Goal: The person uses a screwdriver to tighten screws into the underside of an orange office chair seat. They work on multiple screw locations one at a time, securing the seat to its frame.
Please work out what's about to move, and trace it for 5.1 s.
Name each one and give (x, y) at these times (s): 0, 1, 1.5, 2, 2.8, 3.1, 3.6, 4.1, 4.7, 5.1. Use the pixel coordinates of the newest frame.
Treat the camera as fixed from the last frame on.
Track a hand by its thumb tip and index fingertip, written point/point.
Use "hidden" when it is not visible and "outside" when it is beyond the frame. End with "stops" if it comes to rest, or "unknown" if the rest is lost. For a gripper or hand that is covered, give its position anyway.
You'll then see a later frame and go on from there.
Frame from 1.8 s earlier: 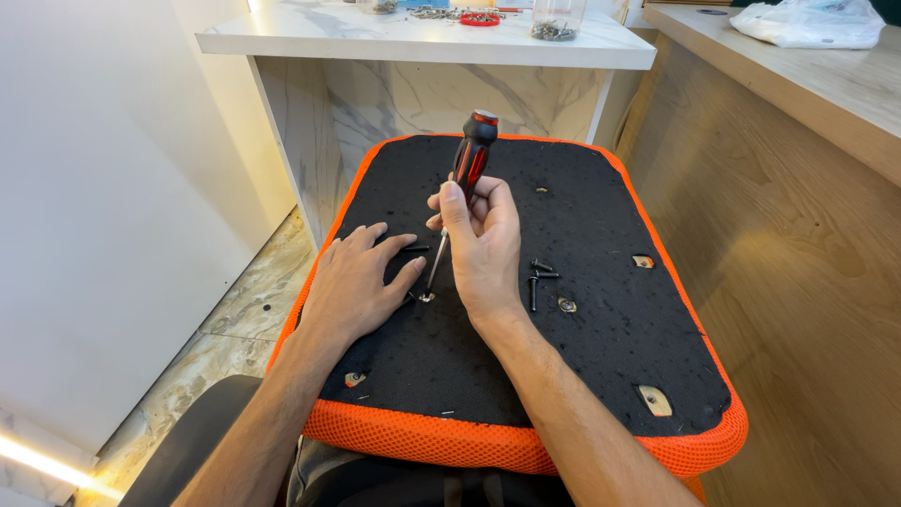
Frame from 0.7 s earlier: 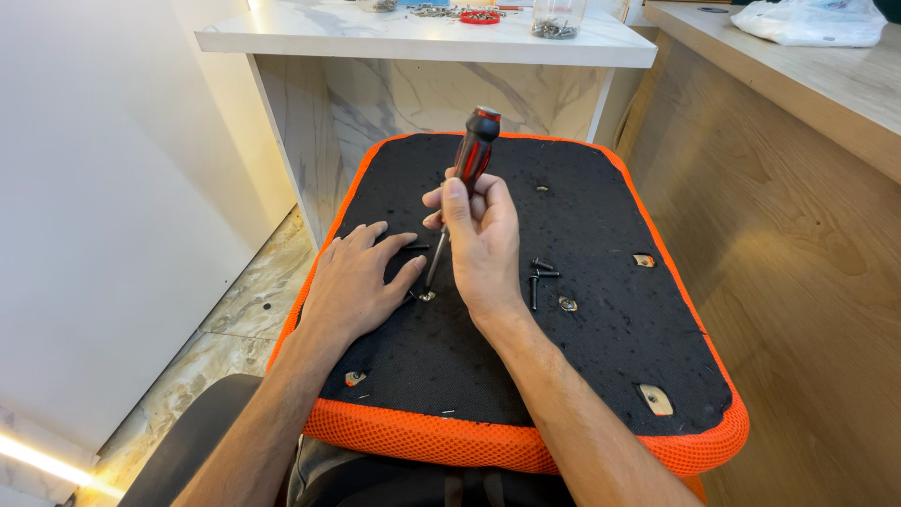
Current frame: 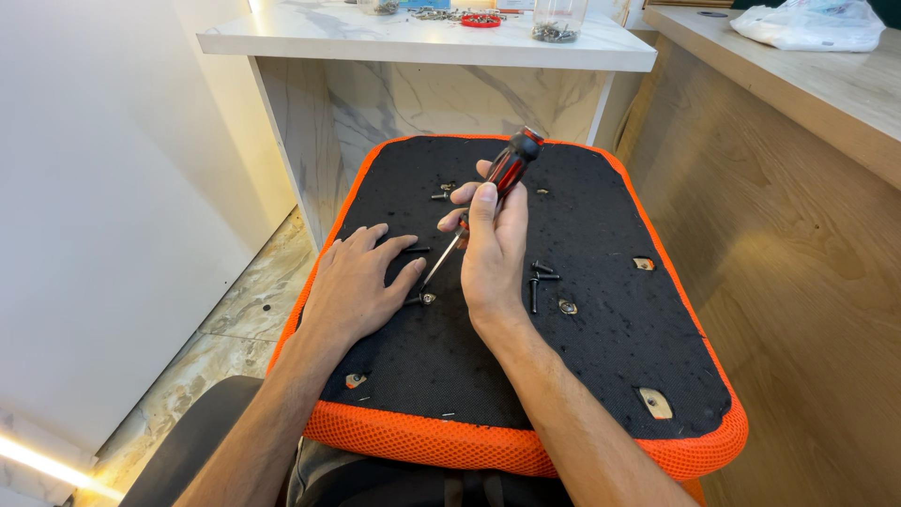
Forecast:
red and black screwdriver: (489, 197) (519, 208) (494, 197) (497, 194) (471, 194) (484, 201) (496, 196) (486, 194) (455, 186) (463, 190)
left hand: (419, 266)/(409, 239) (440, 305)/(425, 248) (435, 318)/(438, 255) (422, 293)/(433, 256) (422, 292)/(433, 258) stops
right hand: (490, 187)/(480, 166) (521, 187)/(515, 175) (493, 183)/(487, 169) (497, 182)/(490, 164) (469, 193)/(460, 167) (483, 193)/(479, 173) (494, 184)/(495, 162) (478, 187)/(479, 171) (456, 191)/(438, 163) (443, 192)/(439, 189)

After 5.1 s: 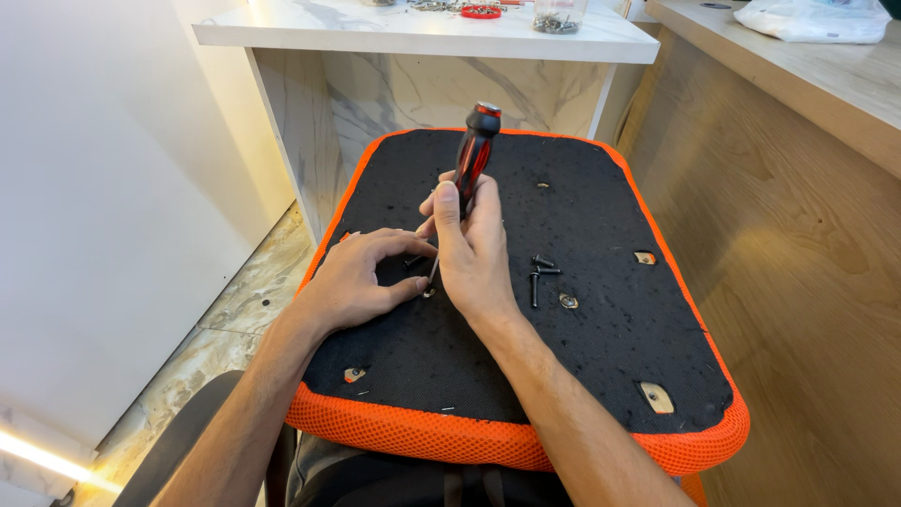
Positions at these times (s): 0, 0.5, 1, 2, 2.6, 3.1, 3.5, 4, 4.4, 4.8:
red and black screwdriver: (463, 183) (479, 189) (487, 198) (461, 182) (485, 196) (467, 180) (460, 177) (466, 180) (459, 180) (468, 181)
left hand: (423, 289)/(433, 258) (425, 288)/(433, 259) (423, 288)/(433, 264) (420, 300)/(422, 276) (416, 290)/(428, 273) (418, 273)/(406, 265) (399, 238)/(389, 217) (412, 242)/(387, 255) (411, 246)/(399, 250) (419, 267)/(409, 252)
right hand: (443, 185)/(439, 182) (466, 179)/(451, 179) (465, 180)/(462, 181) (446, 179)/(454, 180) (457, 178)/(456, 181) (463, 174)/(453, 173) (455, 180)/(441, 170) (460, 177)/(444, 176) (466, 181)/(442, 173) (475, 179)/(445, 168)

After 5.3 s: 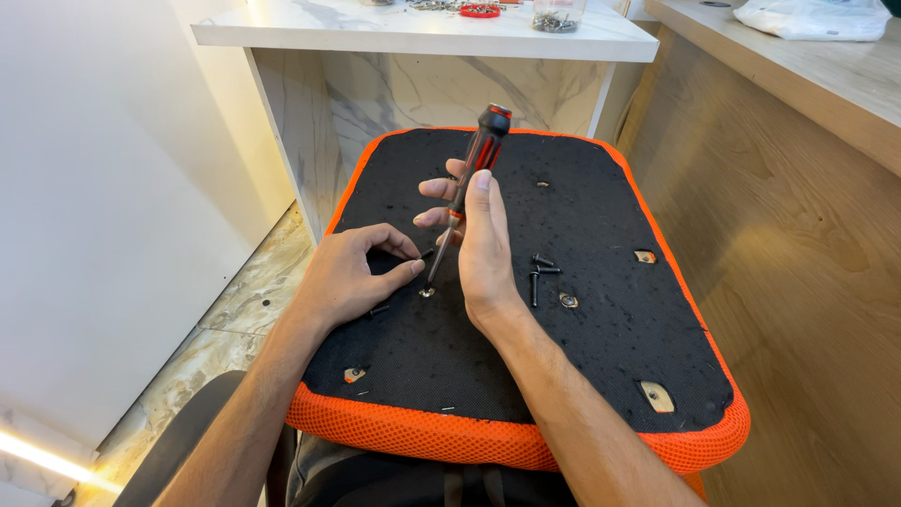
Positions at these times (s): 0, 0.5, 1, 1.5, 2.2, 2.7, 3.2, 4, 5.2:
right hand: (487, 177)/(452, 169) (486, 177)/(452, 166) (493, 178)/(460, 165) (490, 178)/(456, 170) (464, 181)/(438, 167) (464, 180)/(438, 171) (472, 179)/(444, 167) stops

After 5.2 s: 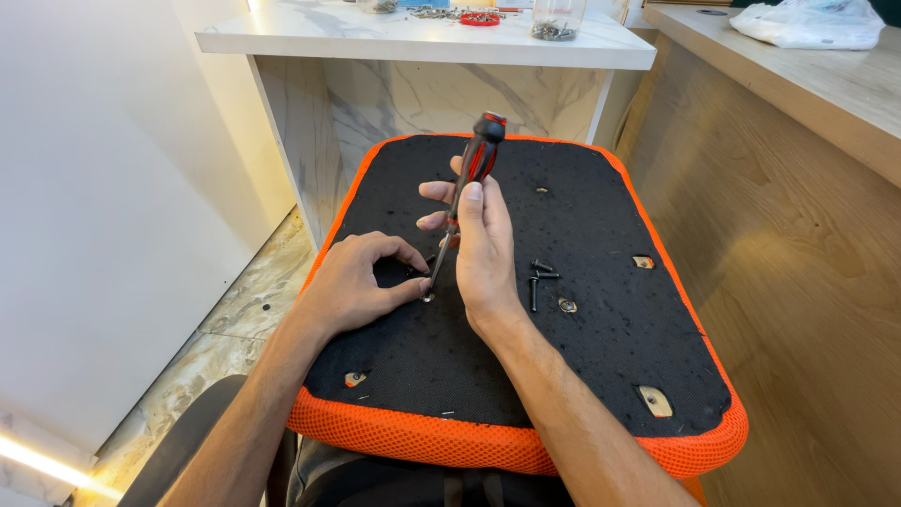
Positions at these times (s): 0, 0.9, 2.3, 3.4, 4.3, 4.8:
red and black screwdriver: (467, 189) (481, 195) (497, 230) (536, 265) (617, 229) (779, 278)
long black screw: (428, 259) (428, 259) (428, 259) (425, 270) (575, 321) (687, 359)
left hand: (424, 288)/(418, 270) (423, 287)/(419, 271) (428, 296)/(424, 277) (414, 273)/(410, 258) (559, 299)/(553, 288) (693, 373)/(694, 348)
right hand: (475, 185)/(453, 166) (487, 180)/(466, 169) (513, 204)/(490, 211) (545, 233)/(513, 243) (662, 188)/(614, 185) (847, 260)/(773, 240)

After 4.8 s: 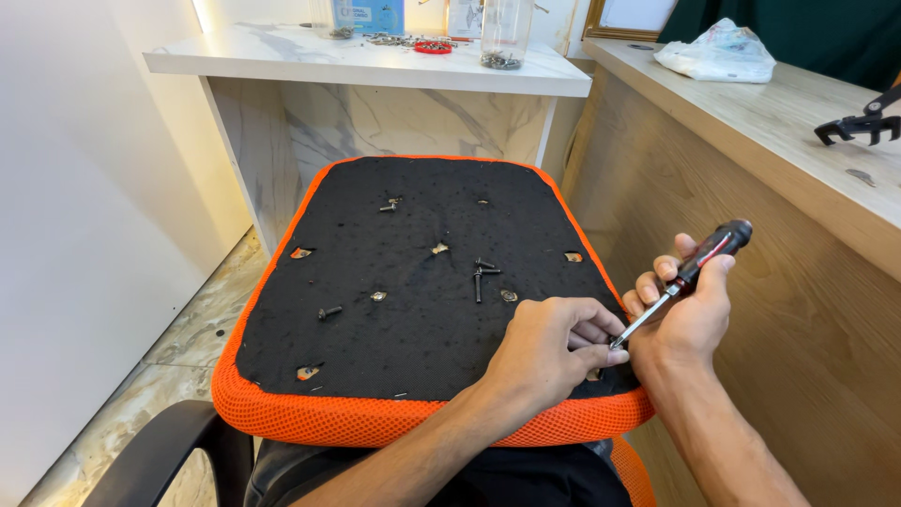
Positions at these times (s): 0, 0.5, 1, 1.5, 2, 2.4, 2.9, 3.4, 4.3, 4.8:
red and black screwdriver: (687, 275) (696, 272) (665, 277) (662, 290) (646, 300) (643, 286) (655, 214) (636, 227) (584, 233) (583, 230)
long black screw: (614, 346) (586, 361) (583, 358) (576, 351) (548, 359) (549, 365) (561, 363) (556, 359) stops
left hand: (619, 358)/(620, 337) (594, 352)/(598, 336) (592, 344)/(605, 335) (578, 342)/(597, 319) (546, 354)/(584, 326) (557, 365)/(587, 331) (573, 375)/(578, 361) (562, 363)/(565, 349) (572, 371)/(556, 365) (568, 359)/(549, 363)
right hand: (736, 257)/(680, 242) (736, 249)/(692, 245) (694, 248)/(659, 251) (689, 267)/(655, 265) (680, 280)/(641, 275) (672, 262)/(634, 261) (675, 205)/(649, 179) (639, 229)/(615, 196) (625, 207)/(549, 196) (629, 208)/(545, 194)

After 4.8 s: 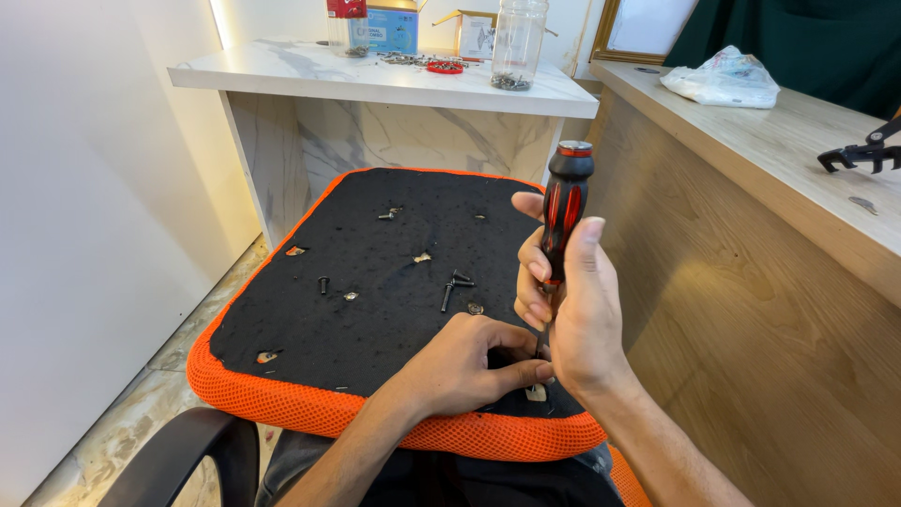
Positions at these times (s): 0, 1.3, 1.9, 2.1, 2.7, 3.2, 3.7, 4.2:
red and black screwdriver: (558, 244) (553, 244) (570, 245) (567, 244) (575, 244) (568, 242) (572, 245) (577, 243)
left hand: (548, 373)/(532, 376) (543, 397)/(526, 380) (536, 402)/(542, 370) (536, 403)/(544, 357) (537, 453)/(537, 355) (516, 411)/(517, 335) (508, 392)/(519, 340) (510, 388)/(518, 341)
right hand: (599, 224)/(523, 208) (555, 230)/(530, 228) (589, 231)/(534, 217) (577, 238)/(538, 222) (562, 232)/(543, 225) (588, 229)/(537, 221) (610, 237)/(542, 222) (611, 232)/(540, 225)

